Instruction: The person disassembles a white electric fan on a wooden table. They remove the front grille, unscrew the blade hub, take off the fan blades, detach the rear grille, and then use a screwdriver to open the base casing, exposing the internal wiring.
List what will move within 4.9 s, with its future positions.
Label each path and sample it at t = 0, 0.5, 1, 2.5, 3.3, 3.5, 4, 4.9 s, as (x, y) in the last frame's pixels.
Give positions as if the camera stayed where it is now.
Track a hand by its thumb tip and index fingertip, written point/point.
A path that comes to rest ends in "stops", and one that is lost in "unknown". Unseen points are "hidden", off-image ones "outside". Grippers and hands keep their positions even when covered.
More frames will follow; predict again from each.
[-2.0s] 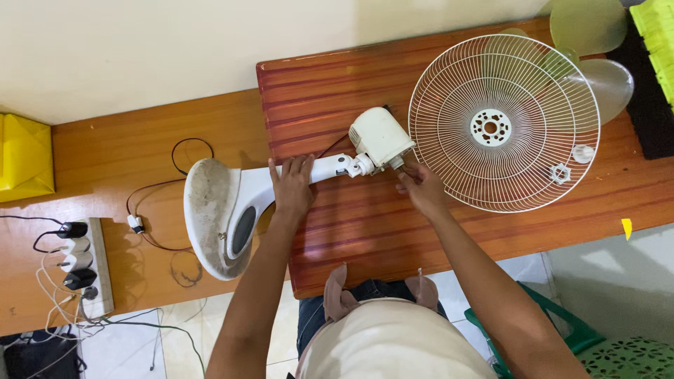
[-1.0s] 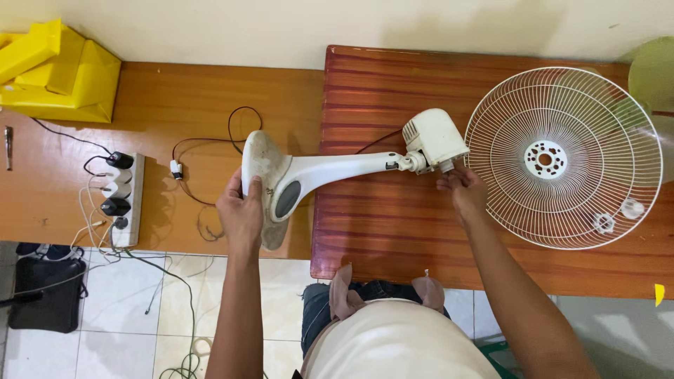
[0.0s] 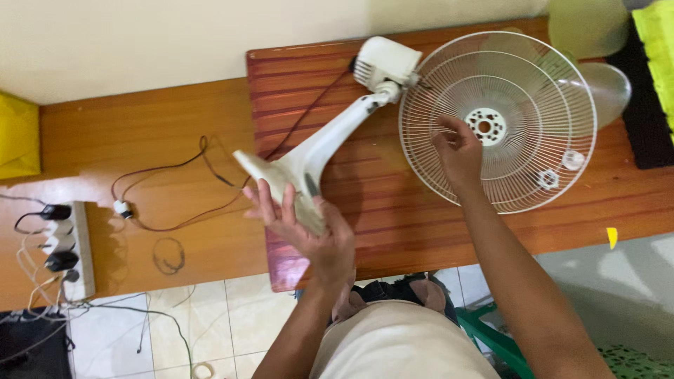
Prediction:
yellow-handled screwdriver: hidden hidden hidden hidden (663, 47) outside (518, 178) (379, 230)
black toolbox with lime-green lid: (653, 89) (653, 89) outside (671, 95) stops
left hand: (315, 201)/(285, 186) (476, 162)/(486, 134) (600, 157)/(619, 131) (621, 133)/(639, 109) (598, 145)/(614, 120) (595, 155)/(610, 129) (535, 187)/(514, 174) (335, 267)/(342, 252)
right hand: (434, 133)/(440, 118) (638, 136)/(659, 130) outside (663, 100)/(664, 90) outside outside (543, 147)/(533, 155) (377, 210)/(368, 205)

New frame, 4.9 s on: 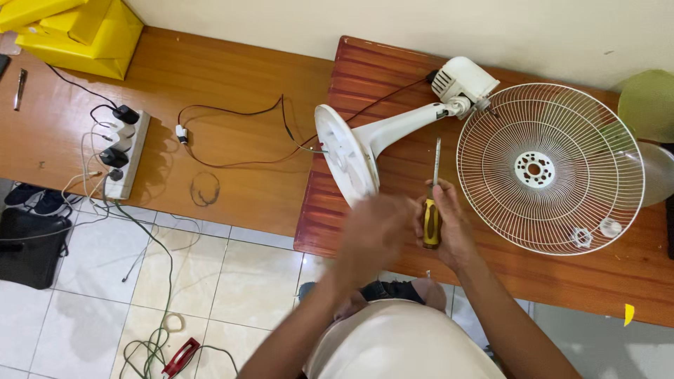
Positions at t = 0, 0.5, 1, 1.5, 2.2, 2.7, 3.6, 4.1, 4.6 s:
white fan stand with motor: (405, 123) (410, 107) (420, 127) (426, 124) (421, 128) (418, 126) (394, 118) stops
round white fan base: (345, 156) (351, 152) (392, 195) (401, 195) (403, 203) (384, 188) (325, 139) (325, 147) (318, 149)
yellow-handled screwdriver: (432, 208) (392, 210) (451, 239) (447, 237) (440, 243) (428, 227) (430, 194) (405, 177) (314, 184)
left hand: (395, 220)/(409, 206) (330, 114)/(333, 100) (357, 161)/(358, 153) (349, 159)/(355, 149) (379, 193)/(362, 155) (364, 181)/(344, 128) (349, 167)/(332, 139) (334, 169)/(315, 135) (337, 182)/(315, 136)
right hand: (438, 189)/(427, 185) (369, 204)/(390, 186) (434, 227)/(446, 216) (449, 227)/(454, 227) (446, 232)/(450, 237) (423, 222)/(430, 225) (409, 200)/(405, 194) (377, 192)/(377, 185) (335, 191)/(348, 178)

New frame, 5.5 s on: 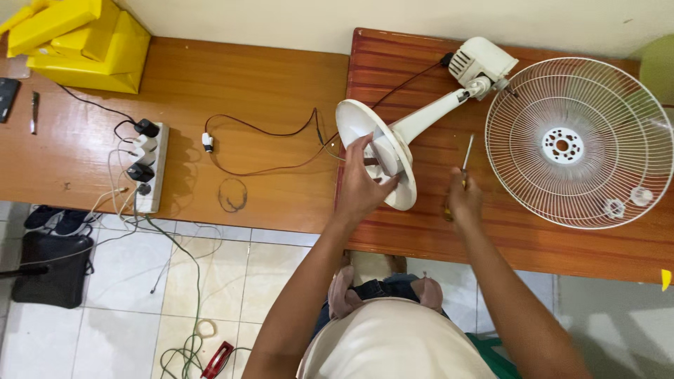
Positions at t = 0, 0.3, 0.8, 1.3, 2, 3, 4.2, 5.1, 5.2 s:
white fan stand with motor: (430, 114) (440, 107) (436, 115) (415, 94) (438, 115) (457, 95) (483, 88) (547, 96) (551, 98)
round white fan base: (375, 154) (381, 150) (382, 151) (333, 146) (347, 198) (347, 166) (323, 165) (265, 167) (268, 159)
yellow-handled screwdriver: (461, 181) (472, 175) (455, 193) stops
left hand: (399, 177)/(369, 131) (417, 147)/(372, 132) (417, 160)/(382, 135) (359, 207)/(335, 169) (321, 144)/(324, 138) (376, 223)/(369, 199) (310, 175)/(314, 177) (253, 181)/(254, 179) (266, 187)/(264, 187)
right hand: (455, 169)/(448, 182) (462, 180)/(465, 177) (452, 108)/(435, 114) (437, 72)/(440, 71) (474, 87)/(485, 68) (502, 56)/(517, 48) (552, 52)/(571, 42) (663, 71)/(664, 64) (669, 76)/(658, 72)

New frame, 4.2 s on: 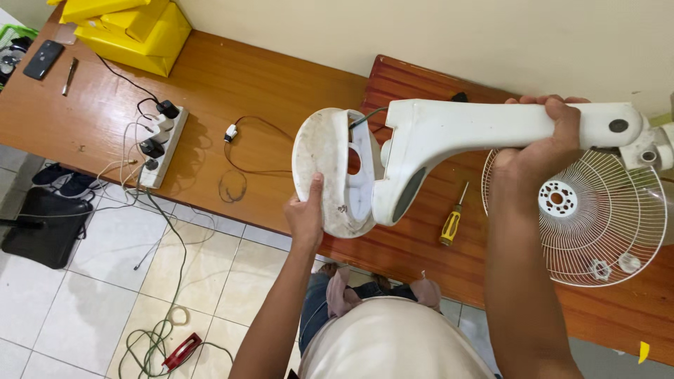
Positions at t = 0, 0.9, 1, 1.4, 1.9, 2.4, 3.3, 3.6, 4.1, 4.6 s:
white fan stand with motor: (490, 126) (548, 147) (552, 150) (562, 153) (575, 147) (571, 158) (536, 176) (530, 167) (565, 188) (539, 198)
round white fan base: (332, 172) (278, 164) (283, 156) (395, 150) (407, 144) (381, 154) (347, 154) (251, 158) (266, 172) (261, 175)
left hand: (318, 178)/(321, 181) (264, 173)/(265, 172) (276, 180)/(273, 180) (378, 231)/(385, 215) (397, 237)/(408, 219) (379, 241)/(386, 225) (333, 221)/(330, 215) (243, 182)/(247, 187) (243, 176)/(246, 172) (242, 188)/(253, 194)
right hand: (554, 106)/(572, 100) (653, 142)/(656, 136) (659, 148)/(650, 143) (651, 154)/(640, 149) (638, 146)/(621, 138) (642, 150)/(628, 148) (602, 143)/(591, 142) (594, 151)/(579, 148) (652, 171)/(633, 170) (621, 185)/(608, 183)

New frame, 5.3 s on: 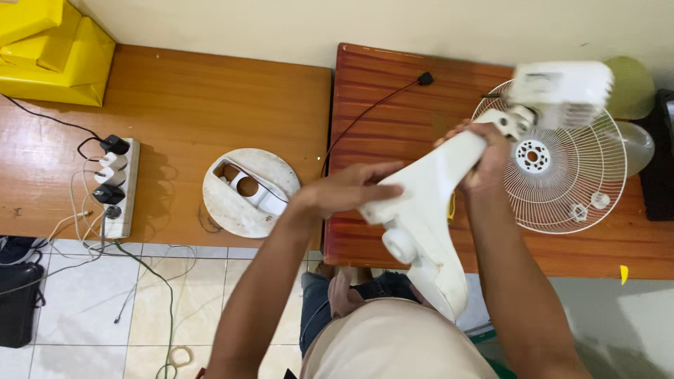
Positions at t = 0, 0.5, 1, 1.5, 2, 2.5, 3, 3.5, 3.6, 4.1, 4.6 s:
white fan stand with motor: (444, 174) (409, 168) (413, 153) (436, 116) (465, 100) (474, 99) (518, 80) (518, 77) (518, 73) (515, 50) (499, 54)
small metal screw: hidden hidden hidden hidden hidden (544, 103) (529, 83) (534, 49) (533, 44) (538, 58) (536, 64)
left hand: (405, 190)/(406, 165) (416, 175)/(411, 192) (385, 143)/(415, 141) (400, 115)/(427, 112) (426, 101)/(455, 100) (431, 102)/(464, 101) (514, 86)/(503, 62) (531, 63)/(524, 54) (531, 59)/(523, 51) (509, 32)/(518, 25) (494, 33)/(500, 29)
right hand: (472, 126)/(467, 124) (402, 121)/(400, 124) (410, 113)/(403, 121) (439, 155)/(437, 151) (424, 145)/(423, 142) (532, 112)/(542, 110) (523, 85)/(533, 86) (534, 66)/(538, 54) (534, 60)/(536, 47) (544, 73)/(549, 56) (422, 148)/(422, 145)

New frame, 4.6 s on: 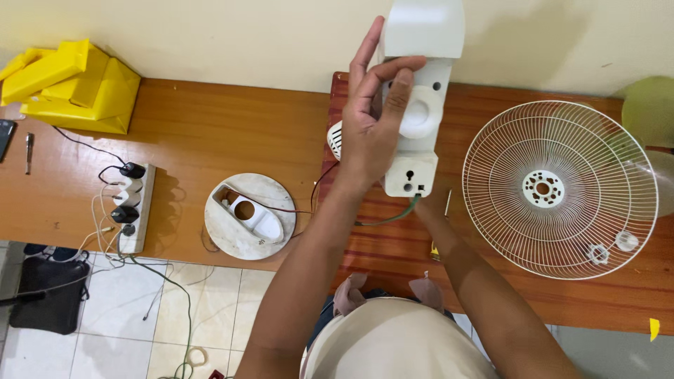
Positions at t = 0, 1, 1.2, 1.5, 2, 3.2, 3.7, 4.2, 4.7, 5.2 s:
white fan stand with motor: (419, 97) (414, 130) (419, 136) (422, 141) (426, 140) (423, 117) (438, 133) (437, 140) (470, 174) (465, 238)
yellow-handled screwdriver: (440, 234) (440, 234) (440, 234) (440, 234) (440, 234) (439, 214) (652, 122) (615, 102) outside outside
small metal screw: (467, 105) (469, 116) (474, 122) (475, 126) (478, 127) hidden hidden hidden hidden hidden
left hand: (406, 78)/(421, 70) (437, 167)/(405, 108) (441, 177)/(407, 119) (448, 183)/(410, 124) (450, 180)/(416, 125) (446, 142)/(408, 88) (478, 120)/(448, 49) (479, 125)/(459, 61) (512, 157)/(493, 101) (485, 239)/(435, 210)
right hand: (408, 170)/(410, 165) (481, 127)/(478, 113) (484, 132)/(480, 118) (485, 137)/(479, 125) (488, 138)/(484, 127) (429, 226)/(446, 207) (673, 147)/outside (616, 120)/outside (612, 160)/outside (576, 351)/(643, 364)

